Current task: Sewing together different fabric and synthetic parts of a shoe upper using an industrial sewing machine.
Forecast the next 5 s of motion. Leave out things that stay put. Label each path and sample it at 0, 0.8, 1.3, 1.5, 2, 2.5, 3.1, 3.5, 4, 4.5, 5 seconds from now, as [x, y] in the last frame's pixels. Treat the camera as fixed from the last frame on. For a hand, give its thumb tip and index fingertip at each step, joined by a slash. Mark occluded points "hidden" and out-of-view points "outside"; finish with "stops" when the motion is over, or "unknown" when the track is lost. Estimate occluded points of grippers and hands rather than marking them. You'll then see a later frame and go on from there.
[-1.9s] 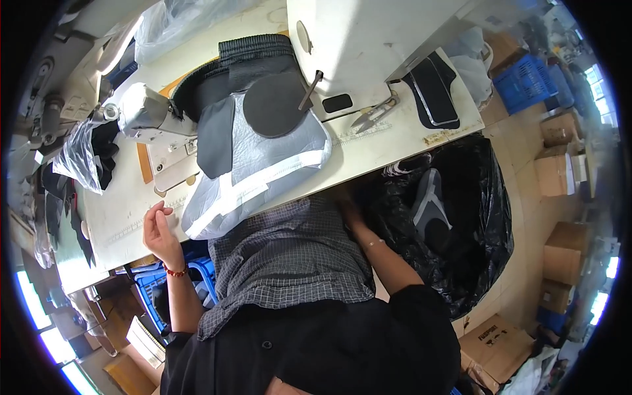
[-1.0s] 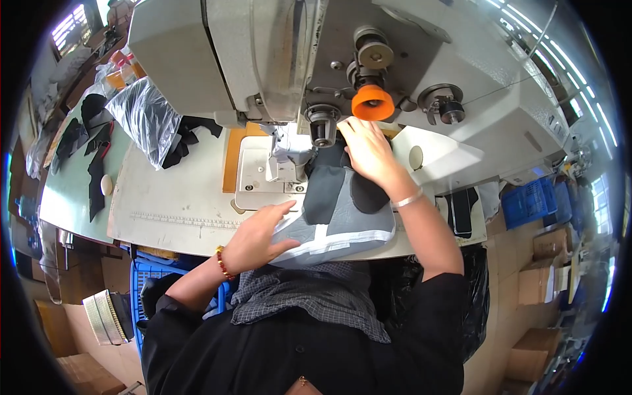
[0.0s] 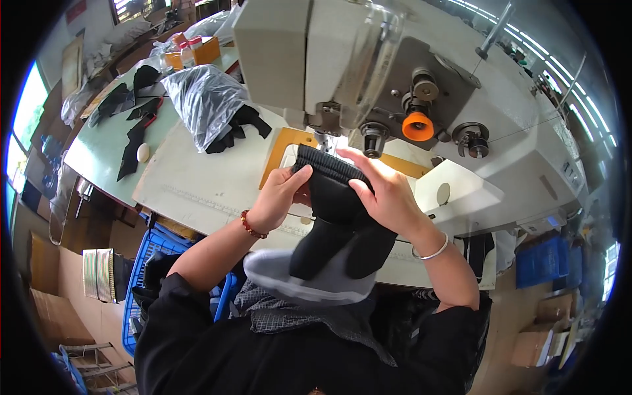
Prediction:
grey and black boot-shaped shoe upper: [331, 232] [340, 236] [340, 234] [338, 235] [336, 238] [336, 237] [334, 239] [334, 240] [334, 239] [330, 241] [353, 248]
long black fabric strip: hidden hidden [244, 105] [229, 106] [235, 187] [234, 169] [245, 211] [251, 216] [241, 150] [278, 182] [317, 202]
left hand: [308, 167]/[319, 184] [258, 135]/[263, 128] [240, 97]/[242, 96] [220, 96]/[225, 96] [223, 182]/[226, 184] [198, 164]/[199, 160] [222, 197]/[232, 183] [231, 210]/[247, 201] [239, 158]/[246, 164] [282, 186]/[291, 179] [320, 201]/[330, 201]
right hand: [355, 182]/[344, 157] [354, 172]/[333, 164] [357, 179]/[337, 162] [355, 179]/[335, 163] [355, 179]/[337, 163] [357, 180]/[339, 163] [357, 180]/[339, 163] [355, 180]/[339, 163] [353, 180]/[336, 163] [350, 178]/[334, 162] [357, 176]/[349, 158]

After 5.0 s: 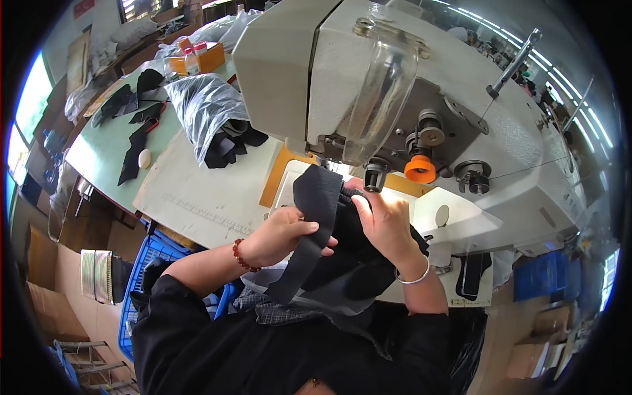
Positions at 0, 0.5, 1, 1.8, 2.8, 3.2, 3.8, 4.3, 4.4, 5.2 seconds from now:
grey and black boot-shaped shoe upper: [351, 267] [346, 255] [345, 250] [338, 259] [330, 265] [324, 272] [326, 269] [319, 263] stops
long black fabric strip: [316, 222] [313, 223] [314, 221] [319, 218] [297, 237] [297, 235] [298, 233] [312, 221] stops
left hand: [319, 222]/[329, 221] [298, 208]/[314, 197] [311, 205]/[327, 194] [312, 196]/[320, 198] [311, 194]/[305, 204] [309, 199]/[317, 199] [310, 200]/[319, 200] [305, 192]/[321, 191] [305, 191]/[321, 190] [307, 197]/[321, 190]
right hand: [357, 198]/[350, 181] [354, 194]/[335, 178] [358, 205]/[353, 196] [351, 226]/[345, 201] [352, 214]/[358, 214] [348, 225]/[356, 217] [350, 223]/[354, 220] [354, 216]/[355, 213] [356, 217]/[358, 214] [381, 203]/[388, 205]

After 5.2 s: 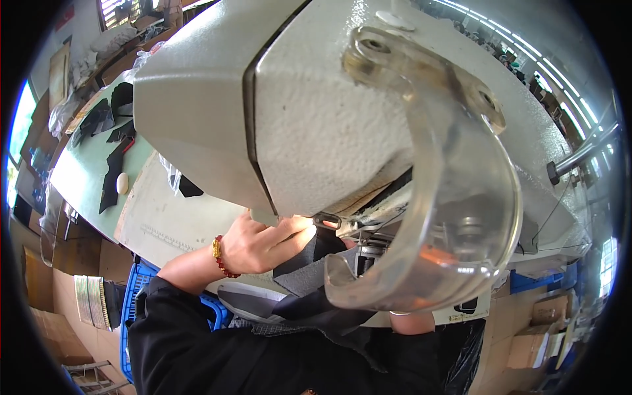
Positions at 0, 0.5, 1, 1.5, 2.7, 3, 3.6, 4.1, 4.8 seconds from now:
grey and black boot-shaped shoe upper: [308, 306] [311, 304] [314, 301] [314, 303] [316, 304] [317, 306] [319, 301] stops
left hand: [290, 238]/[305, 232] [292, 237]/[307, 231] [293, 240]/[309, 229] [295, 240]/[307, 233] [291, 233]/[307, 230] [292, 234]/[308, 229] [292, 234]/[310, 224] [289, 237]/[312, 226] [286, 258]/[287, 253]
right hand: [375, 239]/[382, 239] [373, 238]/[381, 240] [386, 245]/[365, 246] [390, 240]/[348, 228] [368, 242]/[343, 224] [406, 231]/[359, 222] [351, 251]/[343, 227] [346, 255]/[340, 236] [343, 259]/[356, 252]

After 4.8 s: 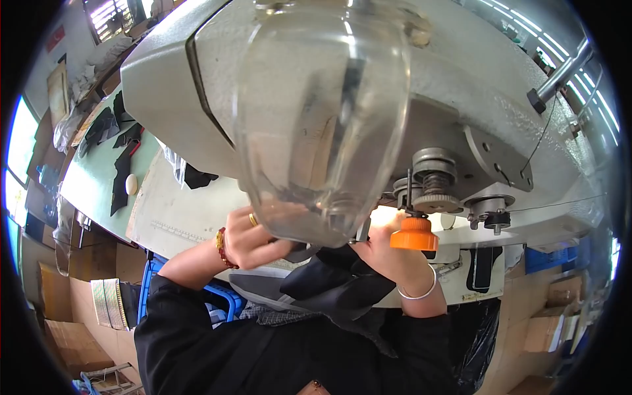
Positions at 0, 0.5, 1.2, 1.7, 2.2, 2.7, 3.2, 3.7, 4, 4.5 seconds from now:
grey and black boot-shaped shoe upper: [326, 278] [325, 276] [324, 278] [314, 269] [334, 275] [326, 270] [330, 283] [322, 273] [327, 267] [335, 242]
long black fabric strip: [299, 251] [311, 231] [319, 227] [321, 225] [303, 231] [260, 247] [303, 234] [305, 255] [302, 248] [275, 241]
left hand: [288, 238]/[288, 231] [297, 237]/[294, 233] [300, 227]/[293, 227] [298, 221]/[301, 215] [296, 240]/[291, 243] [281, 230]/[292, 218] [305, 250]/[301, 242] [301, 230]/[300, 226] [299, 217]/[301, 214] [295, 216]/[300, 209]
right hand: [346, 236]/[359, 228] [347, 239]/[344, 227] [388, 229]/[358, 223] [415, 203]/[361, 205] [357, 219]/[357, 210] [366, 222]/[367, 221] [367, 229]/[364, 214] [376, 215]/[381, 210] [372, 203]/[375, 190] [320, 256]/[315, 239]

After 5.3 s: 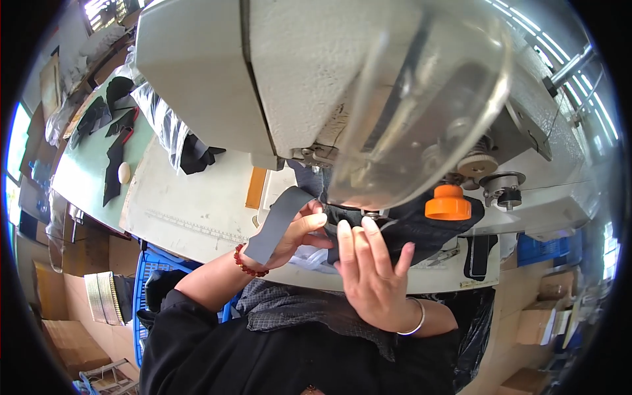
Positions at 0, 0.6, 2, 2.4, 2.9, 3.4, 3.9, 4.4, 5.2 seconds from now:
grey and black boot-shaped shoe upper: [385, 229] [375, 216] [393, 248] [391, 262] [381, 264] [412, 222] [302, 217] [315, 204] [316, 208]
long black fabric strip: [284, 207] [288, 208] [288, 207] [284, 229] [278, 223] [295, 222] [266, 207] [281, 224] [287, 229]
left hand: [326, 217]/[327, 208] [333, 221]/[341, 215] [288, 194]/[297, 184] [279, 201]/[298, 198] [282, 205]/[283, 200] [289, 199]/[296, 194] [289, 201]/[302, 184] [278, 209]/[309, 195] [285, 206]/[310, 196]
right hand: [343, 256]/[345, 225] [330, 264]/[344, 235] [330, 237]/[331, 245] [323, 231]/[323, 246] [313, 227]/[320, 235] [330, 223]/[331, 215] [331, 233]/[334, 233] [324, 223]/[328, 227] [321, 228]/[324, 228]

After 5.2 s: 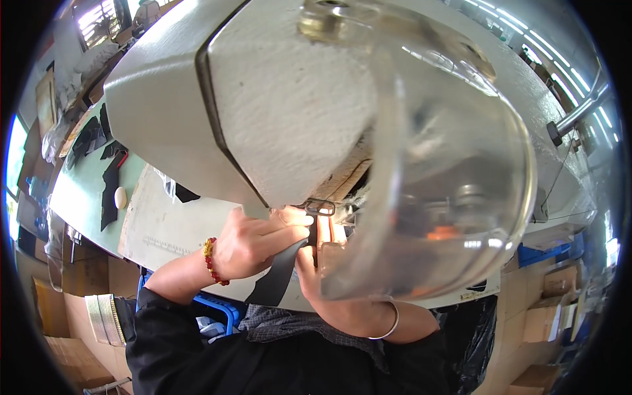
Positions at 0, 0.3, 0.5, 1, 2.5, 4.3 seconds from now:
grey and black boot-shaped shoe upper: [312, 239] [401, 248] [410, 242] [415, 242] [321, 234] [346, 273]
long black fabric strip: [284, 261] [281, 257] [282, 252] [303, 259] [304, 258] [330, 245]
left hand: [281, 237]/[306, 228] [284, 231]/[302, 225] [283, 228]/[301, 221] [295, 235]/[306, 221] [286, 241]/[306, 224] [309, 247]/[310, 226]
right hand: [318, 258]/[321, 258] [309, 257]/[314, 252] [311, 253]/[317, 249] [336, 244]/[332, 238] [341, 244]/[333, 228] [364, 251]/[341, 228]

